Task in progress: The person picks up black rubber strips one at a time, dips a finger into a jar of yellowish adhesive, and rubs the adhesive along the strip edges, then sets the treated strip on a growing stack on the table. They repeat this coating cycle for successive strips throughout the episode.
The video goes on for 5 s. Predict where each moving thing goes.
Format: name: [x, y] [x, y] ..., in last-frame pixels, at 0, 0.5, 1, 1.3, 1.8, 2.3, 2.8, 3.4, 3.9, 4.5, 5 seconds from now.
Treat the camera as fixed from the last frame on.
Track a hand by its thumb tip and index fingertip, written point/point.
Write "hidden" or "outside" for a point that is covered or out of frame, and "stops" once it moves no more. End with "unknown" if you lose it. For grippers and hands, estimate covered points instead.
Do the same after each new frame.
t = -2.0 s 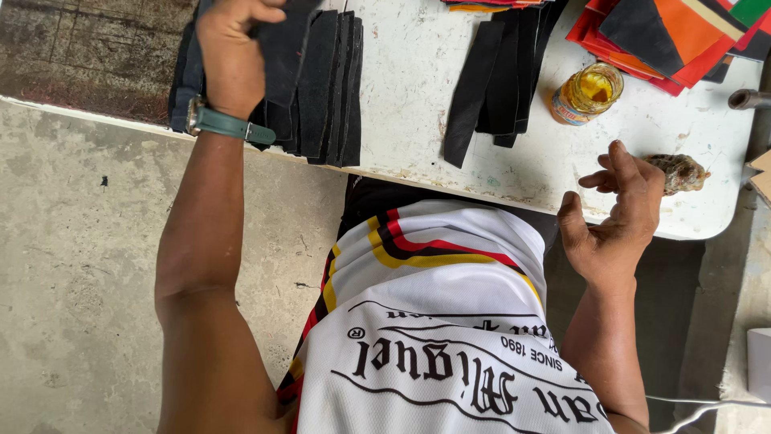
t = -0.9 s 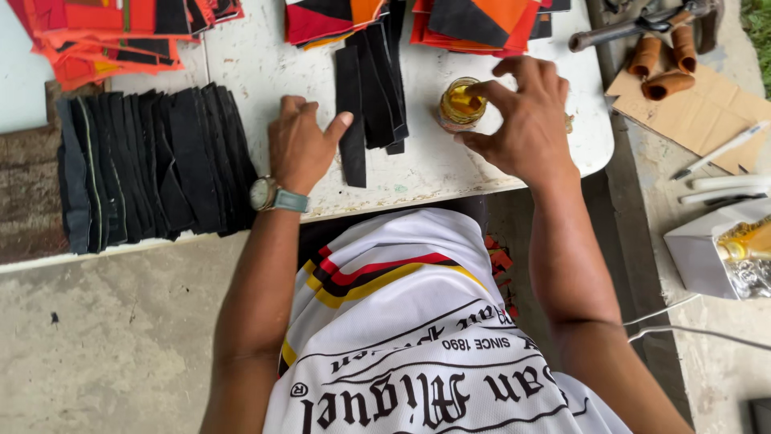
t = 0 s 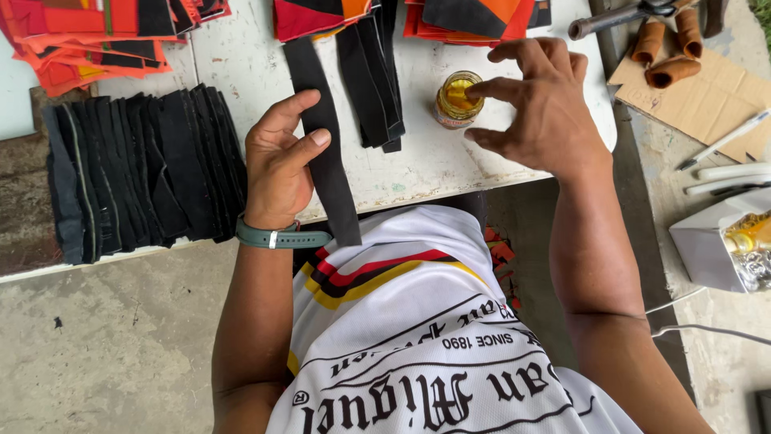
black rubber strip: [323, 142] [380, 185] [377, 196] [376, 198] [356, 183] [343, 179] [383, 177] [388, 178] [389, 173] [392, 169] [397, 153]
left hand: [324, 135]/[314, 102] [395, 158]/[401, 101] [392, 163]/[404, 110] [392, 161]/[403, 108] [359, 158]/[367, 121] [337, 173]/[352, 117] [380, 166]/[408, 112] [392, 166]/[415, 111] [392, 163]/[411, 106] [390, 159]/[407, 116] [386, 162]/[402, 117]
right hand: [471, 140]/[471, 101] [462, 192]/[457, 119] [451, 176]/[456, 98] [439, 191]/[435, 130] [466, 142]/[467, 94] [461, 136]/[464, 97] [490, 194]/[482, 106] [455, 220]/[438, 149] [435, 215]/[422, 164] [434, 205]/[424, 157] [424, 202]/[410, 159]

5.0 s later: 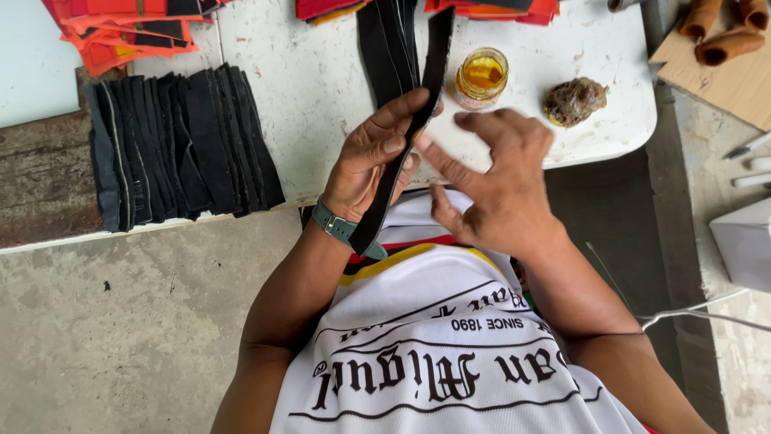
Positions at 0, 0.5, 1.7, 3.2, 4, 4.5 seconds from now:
black rubber strip: [412, 133] [407, 115] [423, 91] [426, 56] [421, 48] [424, 56]
left hand: [401, 141]/[420, 96] [390, 149]/[403, 109] [393, 150]/[410, 104] [402, 152]/[418, 51] [403, 147]/[411, 64] [398, 159]/[411, 78]
right hand: [438, 184]/[423, 139] [433, 215]/[423, 171] [426, 219]/[420, 153] [435, 196]/[427, 166] [451, 200]/[444, 138] [441, 182]/[426, 136]

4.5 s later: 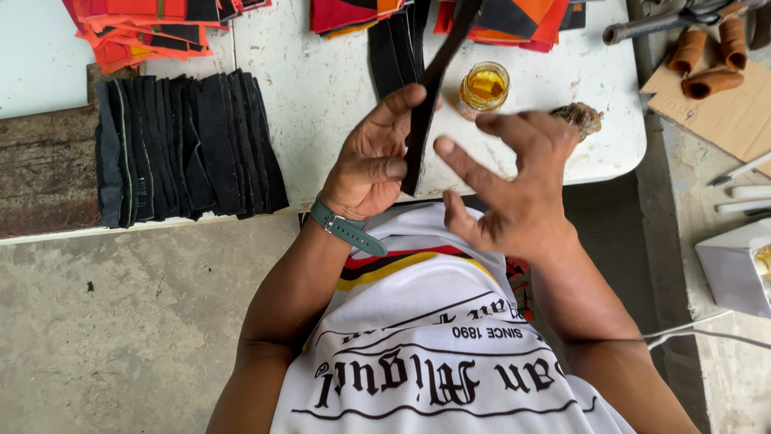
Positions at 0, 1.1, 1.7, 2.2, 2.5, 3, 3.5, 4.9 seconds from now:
black rubber strip: [435, 75] [436, 93] [394, 114] [132, 132] [34, 158] [208, 154] [220, 150] [220, 150]
left hand: [405, 170]/[420, 95] [412, 169]/[417, 118] [391, 147]/[375, 99] [139, 117]/[110, 114] [65, 114]/[55, 118] [202, 143]/[210, 134] [233, 134]/[231, 118] [396, 138]/[377, 97]
right hand: [444, 194]/[433, 149] [478, 202]/[488, 142] [502, 162]/[582, 76] [505, 162]/[583, 80] [516, 161]/[591, 75] [500, 160]/[547, 86] [491, 121]/[497, 86] [484, 148]/[485, 96]

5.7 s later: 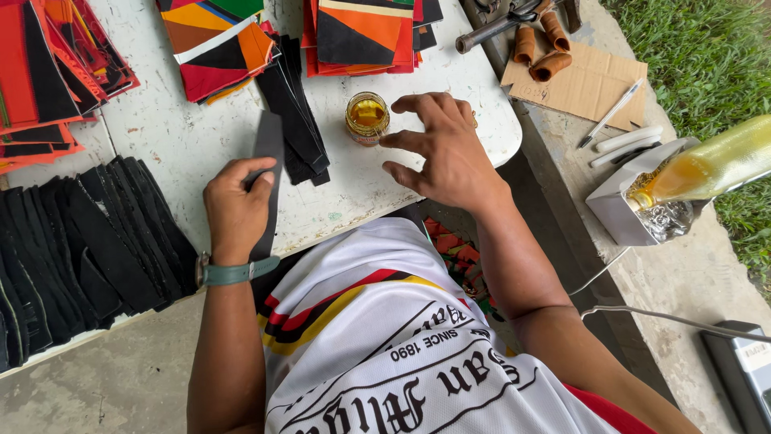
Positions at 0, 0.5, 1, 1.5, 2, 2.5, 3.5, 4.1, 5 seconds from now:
black rubber strip: [265, 199] [284, 192] [305, 204] [330, 198] [312, 230] [316, 232] [317, 232] [320, 220] [303, 197]
left hand: [270, 175]/[270, 161] [272, 175]/[252, 153] [300, 176]/[294, 130] [333, 176]/[323, 132] [315, 195]/[319, 136] [316, 196]/[323, 138] [311, 189]/[318, 133] [309, 188]/[315, 132] [295, 181]/[298, 142]
right hand: [388, 169]/[378, 132] [306, 224]/[321, 129] [393, 196]/[367, 133] [394, 182]/[368, 130] [382, 200]/[361, 142] [374, 209]/[356, 149] [354, 213]/[337, 147] [349, 220]/[328, 173] [375, 149]/[368, 110]

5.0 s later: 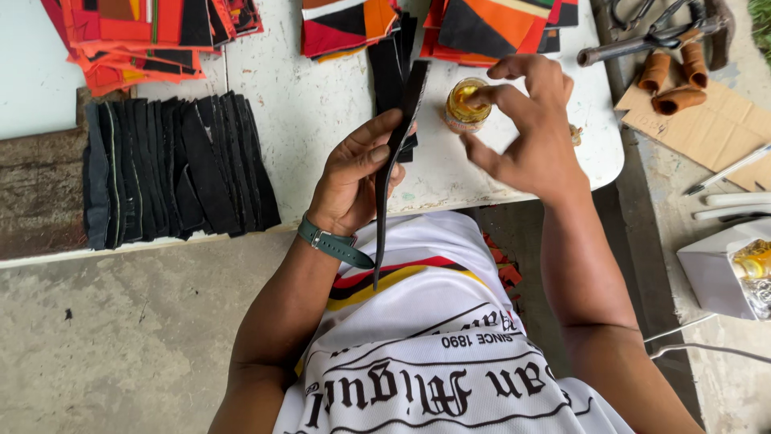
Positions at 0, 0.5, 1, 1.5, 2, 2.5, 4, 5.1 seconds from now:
black rubber strip: [387, 169] [389, 174] [395, 164] [389, 153] [403, 140] [398, 136] [393, 116] [389, 100]
left hand: [385, 151]/[396, 116] [390, 148]/[400, 118] [391, 153]/[402, 118] [381, 152]/[392, 121] [386, 153]/[397, 120] [384, 158]/[392, 120] [389, 166]/[385, 117] [396, 166]/[381, 91]
right hand: [467, 141]/[474, 100] [433, 202]/[419, 147] [440, 190]/[428, 153] [476, 121]/[476, 93] [432, 207]/[408, 158] [445, 190]/[430, 159] [434, 195]/[417, 151] [442, 201]/[420, 172]

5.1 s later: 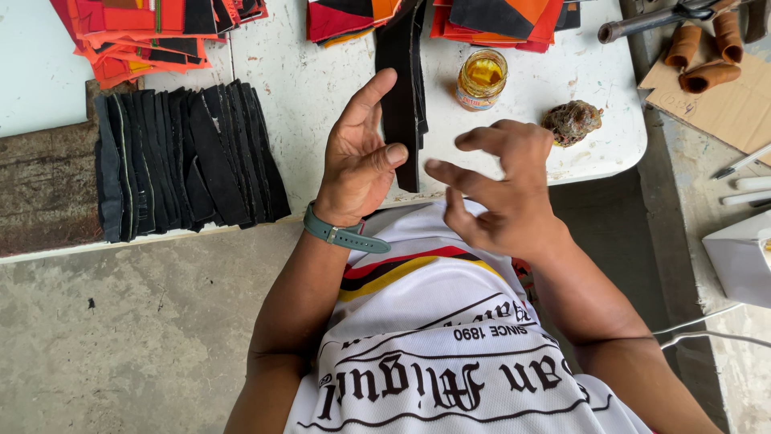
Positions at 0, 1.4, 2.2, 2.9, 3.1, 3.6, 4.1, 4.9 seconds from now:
black rubber strip: [399, 84] [375, 82] [410, 65] [401, 73] [400, 73] [418, 77] [415, 79] [423, 101]
left hand: [406, 154]/[389, 75] [381, 161]/[368, 106] [411, 148]/[404, 69] [398, 152]/[398, 81] [397, 154]/[397, 83] [405, 155]/[410, 81] [405, 152]/[409, 80] [408, 162]/[414, 96]
right hand: [454, 190]/[431, 159] [479, 112]/[488, 74] [462, 215]/[446, 170] [492, 106]/[497, 74] [490, 101]/[492, 75] [451, 179]/[431, 139] [449, 214]/[426, 192] [454, 185]/[428, 150]

